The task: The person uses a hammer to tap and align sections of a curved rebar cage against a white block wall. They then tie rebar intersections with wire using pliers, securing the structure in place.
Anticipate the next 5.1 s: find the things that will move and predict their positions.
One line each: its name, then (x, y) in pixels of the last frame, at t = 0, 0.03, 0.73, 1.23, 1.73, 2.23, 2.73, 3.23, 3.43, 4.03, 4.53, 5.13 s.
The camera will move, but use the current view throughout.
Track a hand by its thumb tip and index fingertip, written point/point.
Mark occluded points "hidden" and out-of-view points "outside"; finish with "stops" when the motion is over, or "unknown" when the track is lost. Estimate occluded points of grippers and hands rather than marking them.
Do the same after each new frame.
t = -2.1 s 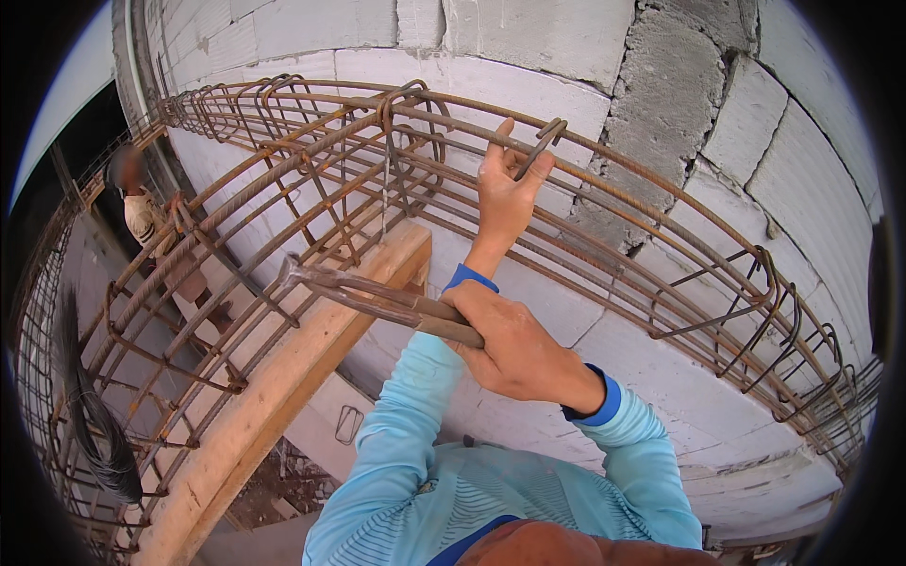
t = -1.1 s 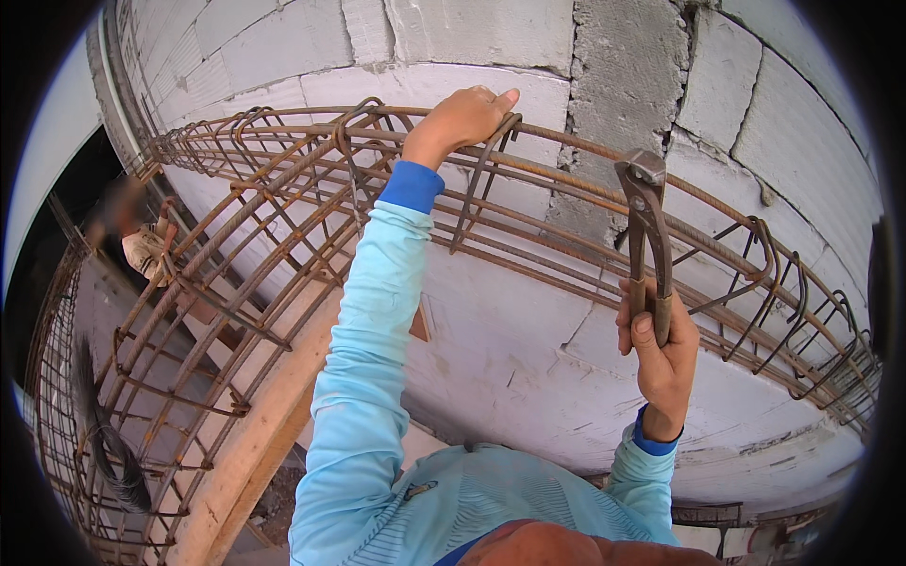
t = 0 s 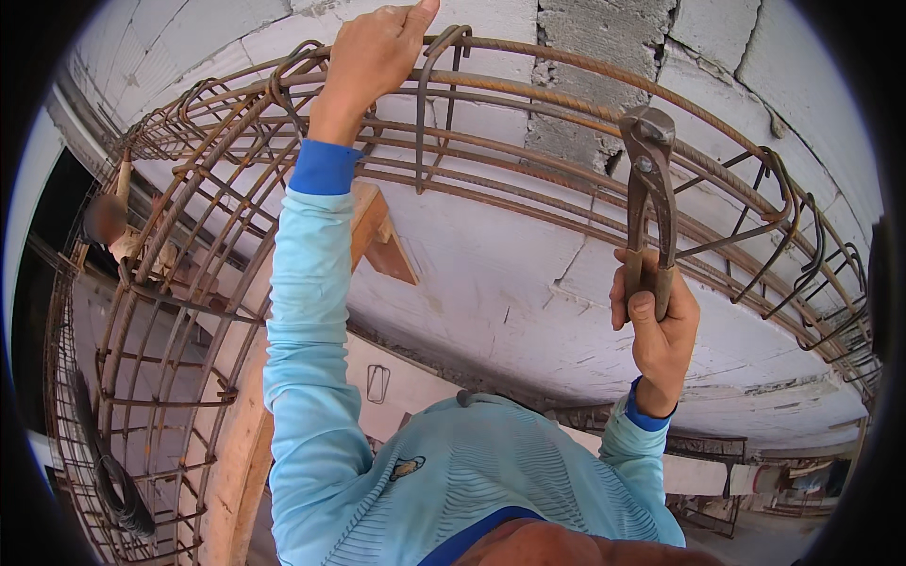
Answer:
steel tying pliers: (650, 205) (646, 196) outside (344, 5) outside outside outside outside outside (662, 46) (644, 56) (597, 49)
left hand: (443, 3)/(411, 33) (437, 6)/(413, 34) (403, 9)/(405, 39) (400, 20)/(401, 48) (396, 27)/(406, 48) (392, 27)/(407, 51) (390, 32)/(409, 55) (405, 10)/(409, 44) (402, 3)/(406, 39) (460, 23)/(439, 32) (438, 19)/(429, 27) (485, 18)/(446, 39)
right hand: (639, 288)/(622, 253) (637, 288)/(620, 246) (471, 13)/outside outside outside outside outside outside outside (659, 96)/(678, 98) (664, 103)/(679, 96) (646, 95)/(669, 105)

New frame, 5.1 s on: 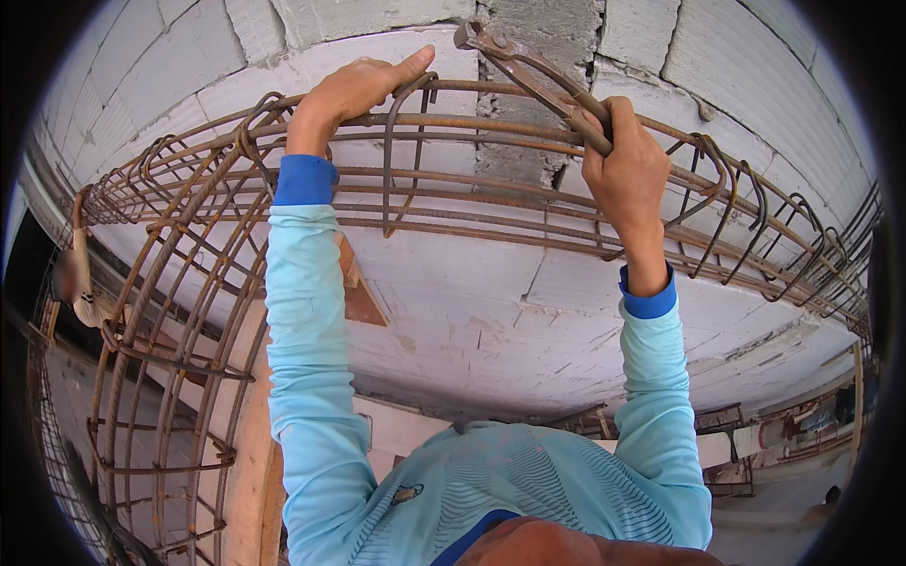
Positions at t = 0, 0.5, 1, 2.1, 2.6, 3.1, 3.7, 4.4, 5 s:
steel tying pliers: (535, 82) (531, 84) (530, 82) (762, 158) (799, 189) (797, 191) (804, 202) (662, 280) (654, 262)
gray rebar stirrup: (403, 153) (394, 156) (372, 159) (384, 134) stops
gray-brown rebar stirrup: (694, 184) (694, 184) (694, 184) (658, 205) (658, 203) (642, 190) stops
left hand: (433, 66)/(395, 88) (421, 70)/(395, 92) (378, 71)/(363, 84) (698, 214)/(702, 131) (684, 193)/(688, 142) (666, 186)/(651, 115) (670, 204)/(659, 104) (653, 206)/(650, 101) (669, 206)/(661, 101)
right hand: (583, 116)/(604, 120) (580, 115)/(600, 116) (578, 112)/(600, 114) (718, 185)/(733, 185) (753, 192)/(760, 204) (753, 193)/(758, 203) (759, 202)/(763, 213) (682, 305)/(640, 306) (674, 261)/(650, 270)

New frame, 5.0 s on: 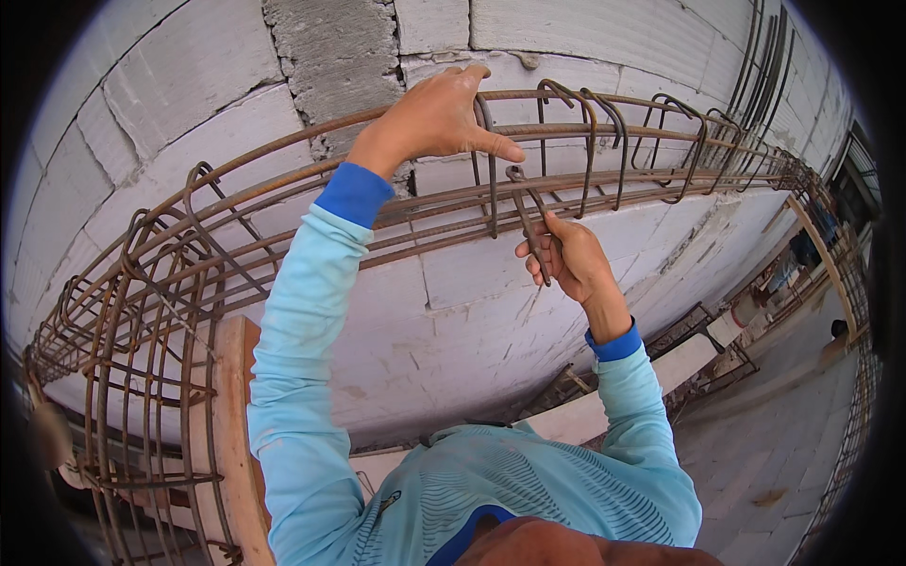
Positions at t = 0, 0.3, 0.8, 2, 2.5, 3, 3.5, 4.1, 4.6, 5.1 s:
steel tying pliers: (531, 222) (476, 220) (500, 228) (382, 262) (414, 273) (602, 266) (615, 245) (565, 202) (522, 218) (515, 217)
gray-brown rebar stirrup: (486, 167) (459, 180) (442, 173) (364, 196) (339, 199) (350, 192) stops
rusty orange rebar stirrup: (569, 146) (569, 146) (569, 146) (569, 146) (569, 146) (569, 146) (572, 159) (554, 155) (521, 166) (486, 162)
left hand: (514, 166)/(478, 71) (512, 164)/(475, 82) (477, 150)/(446, 93) (402, 170)/(382, 118) (346, 176)/(337, 122) (519, 165)/(462, 69) (587, 157)/(538, 85) (579, 145)/(545, 72) (561, 142)/(541, 85) (517, 150)/(494, 90)
right hand: (550, 212)/(531, 231) (505, 203)/(498, 231) (522, 219)/(508, 247) (396, 239)/(384, 269) (436, 258)/(419, 288) (614, 279)/(591, 294) (633, 244)/(619, 265) (587, 198)/(582, 221) (538, 209)/(530, 236) (536, 212)/(524, 237)

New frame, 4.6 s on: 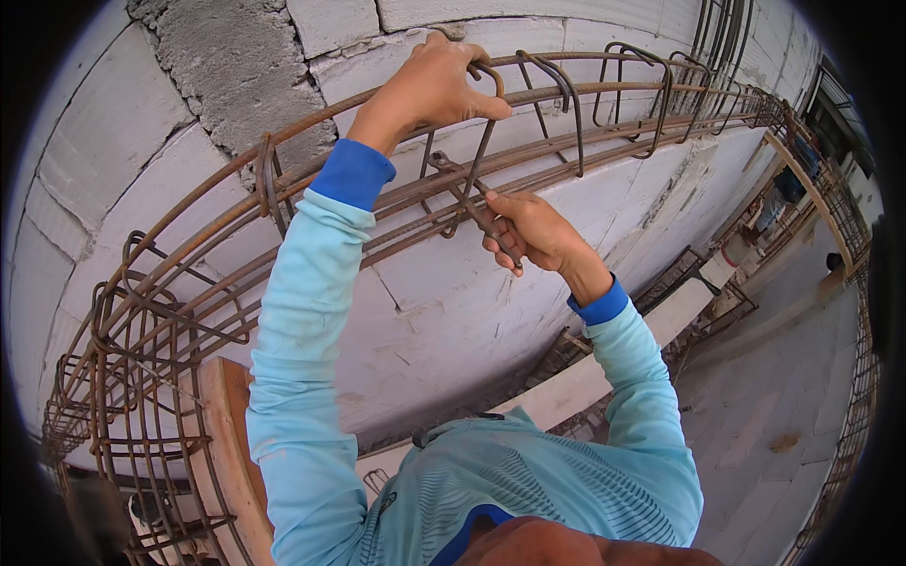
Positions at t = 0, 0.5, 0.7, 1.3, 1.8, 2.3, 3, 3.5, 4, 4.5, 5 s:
steel tying pliers: (474, 205) (466, 206) (480, 216) (618, 191) (476, 78) (457, 89) (466, 112) (508, 124) (472, 112) (486, 95) (502, 91)
rusty orange rebar stirrup: (464, 149) (422, 153) (421, 153) (413, 146) stops
left hand: (502, 115)/(472, 55) (447, 137)/(413, 73) (447, 144)/(409, 60) (197, 156)/(198, 142) (182, 239)/(178, 221) (198, 253)/(207, 226) (158, 179)/(172, 165) (158, 184)/(168, 171) (161, 181)/(172, 172) (160, 182)/(176, 161) (162, 180)/(182, 155)
right hand: (491, 192)/(487, 223) (487, 196)/(480, 225) (501, 207)/(493, 237) (577, 232)/(576, 218) (483, 104)/(491, 83) (485, 120)/(485, 100) (479, 120)/(481, 102) (480, 116)/(493, 104) (486, 120)/(485, 106) (485, 115)/(487, 102) (496, 122)/(495, 101)

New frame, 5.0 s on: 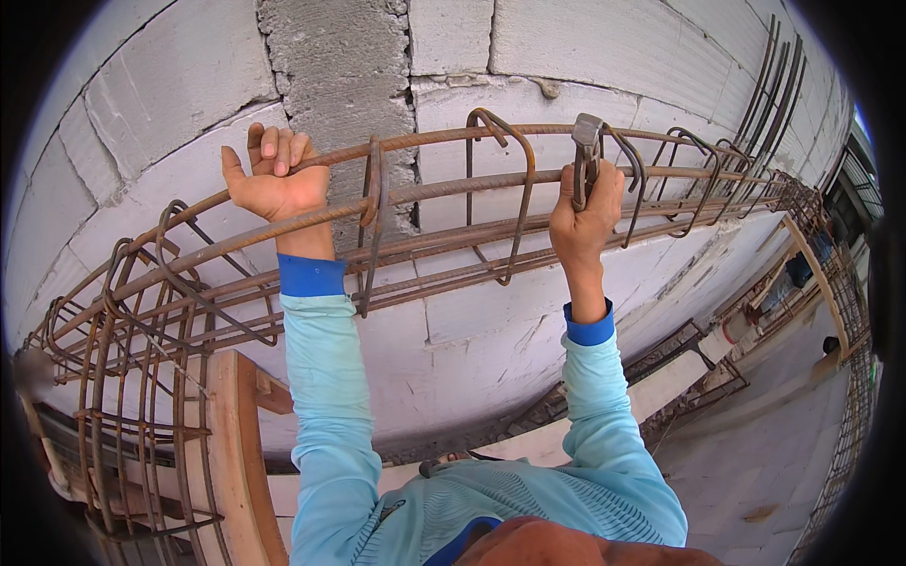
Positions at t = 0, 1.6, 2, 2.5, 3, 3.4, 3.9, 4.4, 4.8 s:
steel tying pliers: (585, 160) (607, 246) (455, 258) (406, 224) (386, 235) (399, 225) (404, 230) (407, 241) (368, 260)
gray-brown rebar stirrup: (369, 226) (369, 226) (369, 226) (378, 232) (372, 216) (370, 228) (366, 227) (340, 240) (328, 220)
left hand: (222, 150)/(253, 131) (222, 336)/(208, 326) (249, 308)/(233, 304) (376, 301)/(366, 282) (386, 299)/(379, 284) (227, 289)/(206, 280) (240, 288)/(221, 279) (238, 301)/(198, 302) (343, 251)/(313, 222)
right hand: (572, 187)/(577, 168) (552, 223)/(551, 221) (417, 278)/(415, 262) (378, 257)/(384, 248) (375, 261)/(378, 246) (376, 261)/(379, 245) (373, 260)/(375, 244) (374, 269)/(377, 247) (369, 282)/(365, 264)

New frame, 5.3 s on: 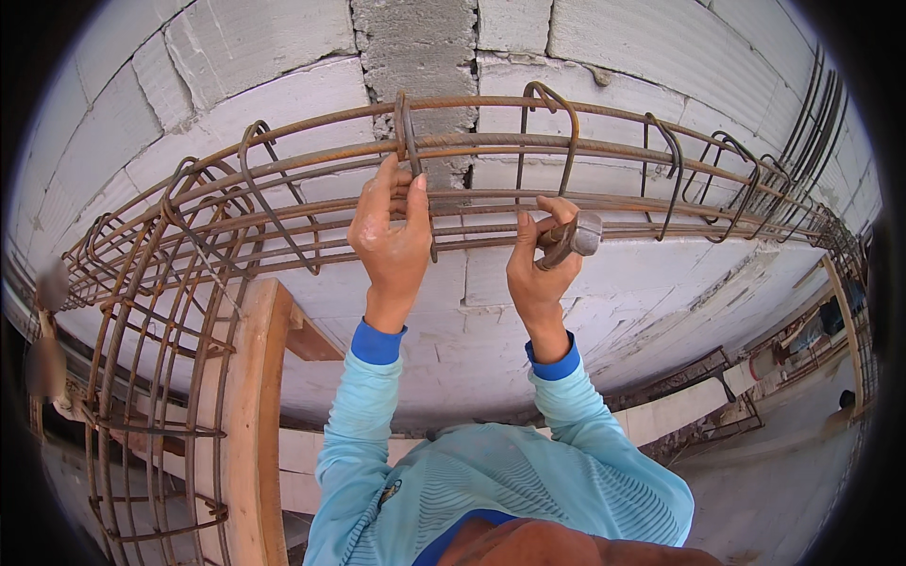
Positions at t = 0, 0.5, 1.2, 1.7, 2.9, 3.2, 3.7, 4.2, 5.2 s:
steel tying pliers: (566, 241) (593, 182) (596, 192) (584, 191) (648, 235) (672, 196) (681, 192) (783, 192) (536, 321)
gray-brown rebar stirrup: (412, 170) (410, 175) (402, 215) stops
dark rebar stirrup: (662, 174) (662, 174) (662, 174) (662, 174) (662, 174) (650, 167) (647, 170) (631, 171) (631, 171)
left hand: (421, 180)/(398, 154) (415, 181)/(392, 157) (491, 94)/(477, 70) (558, 72)/(525, 103) (558, 76)/(527, 100) (557, 75)/(525, 98) (552, 74)/(522, 99) (548, 74)/(519, 96) (566, 84)/(525, 78)
right hand: (527, 211)/(539, 200) (562, 190)/(565, 197) (559, 191)/(565, 195) (552, 191)/(557, 195) (629, 221)/(635, 221) (649, 207)/(656, 209) (648, 203)/(649, 209) (756, 193)/(758, 195) (522, 329)/(506, 333)

